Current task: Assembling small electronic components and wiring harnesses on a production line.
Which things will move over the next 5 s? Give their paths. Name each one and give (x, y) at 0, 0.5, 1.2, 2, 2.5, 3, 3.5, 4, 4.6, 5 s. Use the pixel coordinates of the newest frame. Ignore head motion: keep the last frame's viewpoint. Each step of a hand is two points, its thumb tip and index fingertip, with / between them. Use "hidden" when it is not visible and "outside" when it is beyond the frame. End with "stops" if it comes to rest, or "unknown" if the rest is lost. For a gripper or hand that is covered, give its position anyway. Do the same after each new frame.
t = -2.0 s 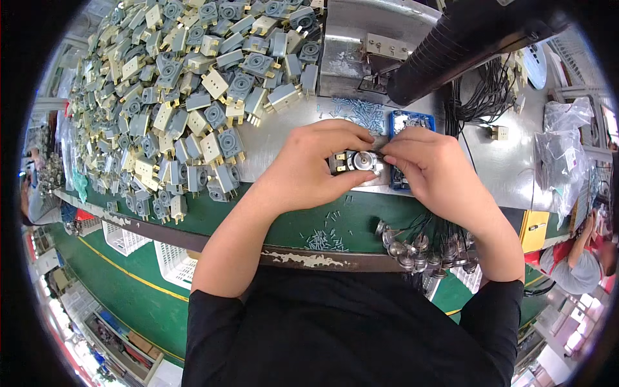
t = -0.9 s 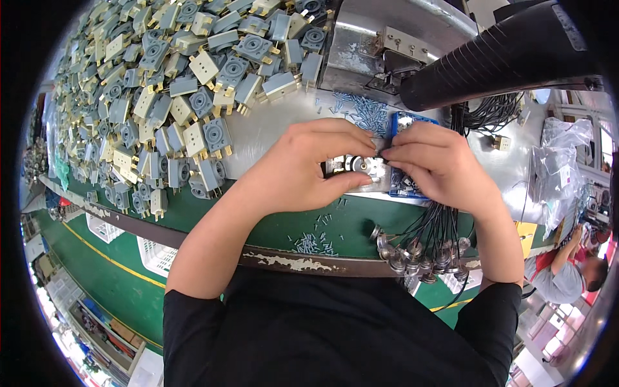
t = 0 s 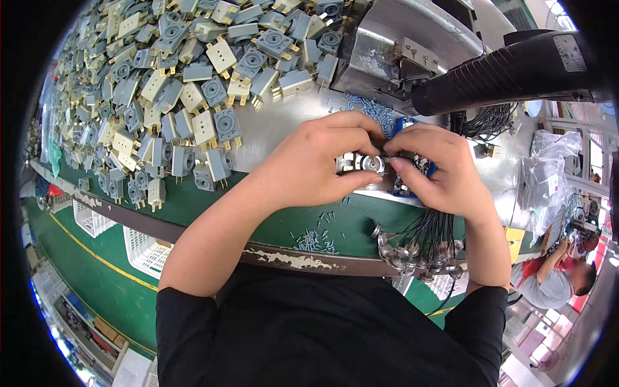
black electric screwdriver: (508, 74) (508, 74) (504, 71) (527, 48) (523, 44) (529, 59) (515, 151) (504, 159) (496, 174) (535, 94)
right hand: (398, 168)/(393, 155) (391, 161)/(390, 142) (580, 133)/(544, 50) unknown

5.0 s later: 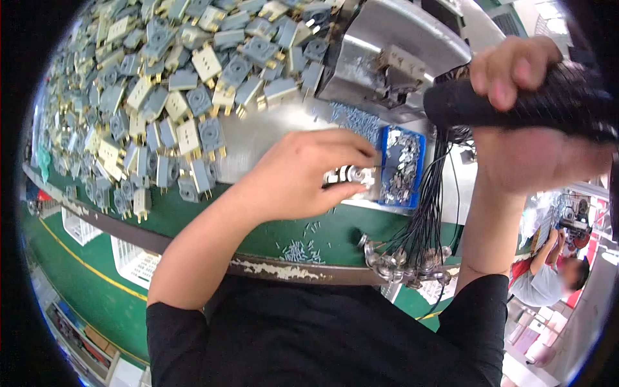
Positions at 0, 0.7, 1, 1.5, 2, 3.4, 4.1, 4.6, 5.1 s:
black electric screwdriver: (522, 102) (511, 50) (512, 52) (485, 142) (470, 146) (486, 166) (476, 71) (497, 66) (497, 66)
assembled thermostat with black lead: (348, 175) (348, 179) (350, 177) (346, 175) (345, 177) (349, 176) (352, 194) (354, 179) (350, 177)
left hand: (353, 189)/(364, 166) (354, 193)/(365, 169) (357, 192)/(365, 170) (360, 187)/(367, 167) (362, 186)/(362, 169) (363, 189)/(367, 166) (359, 201)/(360, 184) (360, 187)/(356, 157) (354, 187)/(353, 160)

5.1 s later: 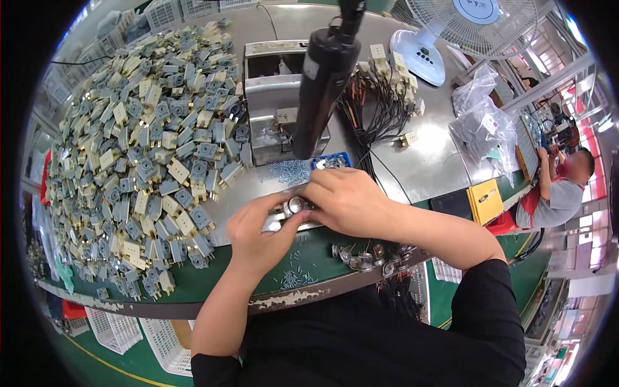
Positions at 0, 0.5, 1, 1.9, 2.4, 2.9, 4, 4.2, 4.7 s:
assembled thermostat with black lead: (293, 206) (429, 51) (427, 123) stops
round metal capsule with black lead: hidden hidden hidden (283, 204) (274, 203) (298, 198) (292, 209) (295, 205) (290, 193)
left hand: (302, 212)/(289, 194) (313, 250)/(301, 220) (305, 238)/(295, 218) (297, 210)/(291, 200) (281, 206)/(284, 201) (295, 202)/(310, 189) (306, 216)/(288, 204) (284, 209)/(286, 201) (295, 198)/(289, 189)
right hand: (309, 218)/(312, 195) (427, 51)/(419, 68) (403, 170)/(412, 168) (308, 194)/(306, 185) (306, 197)/(305, 191) (318, 194)/(317, 189) (307, 197)/(308, 187) (312, 198)/(305, 185) (317, 191)/(299, 177)

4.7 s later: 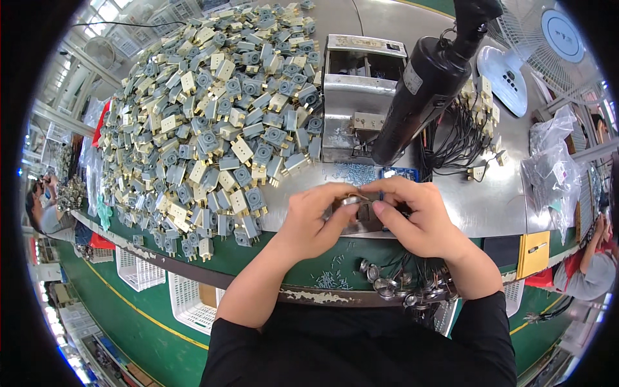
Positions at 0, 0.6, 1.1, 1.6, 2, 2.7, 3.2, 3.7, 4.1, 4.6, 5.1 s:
round metal capsule with black lead: (353, 201) (355, 212) (360, 207) (406, 203) (382, 215) (378, 219) (401, 200) (404, 209) (403, 202) (415, 202) (404, 205)
grey switch housing with brass terminals: (251, 225) (251, 225) (251, 225) (262, 212) (270, 204) (308, 224) (328, 217) (345, 212) (357, 214) stops
left hand: (356, 207)/(353, 195) (363, 218)/(357, 208) (365, 215)/(368, 207) (299, 208)/(284, 176) (275, 217)/(262, 197) (310, 234)/(310, 190) (344, 224)/(361, 193) (337, 222)/(352, 194) (356, 223)/(361, 203) (286, 250)/(287, 241) (284, 251)/(287, 242)
right hand: (381, 207)/(366, 188) (381, 223)/(362, 210) (388, 204)/(369, 196) (408, 212)/(402, 195) (410, 217)/(406, 204) (410, 215)/(408, 206) (416, 201)/(416, 188) (421, 207)/(418, 195) (419, 203)/(408, 190) (421, 204)/(405, 190) (414, 207)/(400, 192)

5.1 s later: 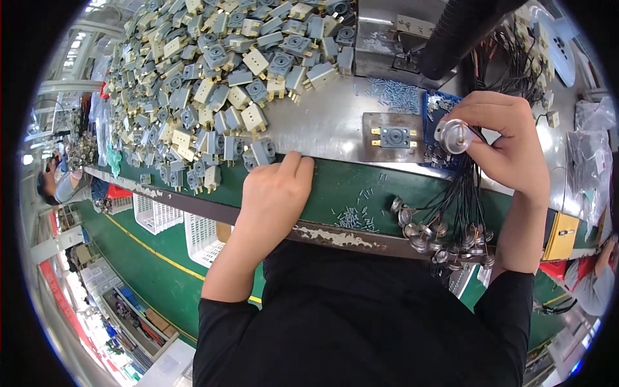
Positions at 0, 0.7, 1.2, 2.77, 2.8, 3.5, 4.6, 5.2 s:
round metal capsule with black lead: (455, 135) (469, 139) (467, 133) (408, 102) (409, 102) (395, 126) (398, 141) (400, 140)
left hand: (302, 181)/(306, 170) (395, 116)/(399, 91) (398, 147)/(393, 131) (396, 151)/(396, 130) (396, 151)/(396, 130) (402, 143)/(400, 112) (398, 157)/(398, 133) (400, 154)/(400, 131)
right hand: (466, 140)/(451, 119) (480, 145)/(472, 137) (478, 145)/(475, 141) (437, 108)/(434, 108) (437, 108)/(435, 107) (426, 124)/(424, 116) (432, 142)/(428, 135) (438, 121)/(426, 109)

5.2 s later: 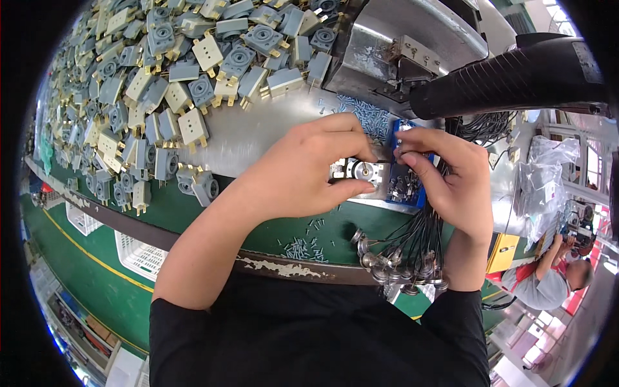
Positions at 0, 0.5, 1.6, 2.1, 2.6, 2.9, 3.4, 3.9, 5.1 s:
black electric screwdriver: (508, 82) (508, 82) (508, 82) (521, 77) (555, 41) (541, 31) (538, 35) (530, 141) (500, 190)
right hand: (410, 157)/(400, 143) (397, 169)/(394, 161) (386, 164)/(385, 143) (573, 120)/(527, 51) unknown

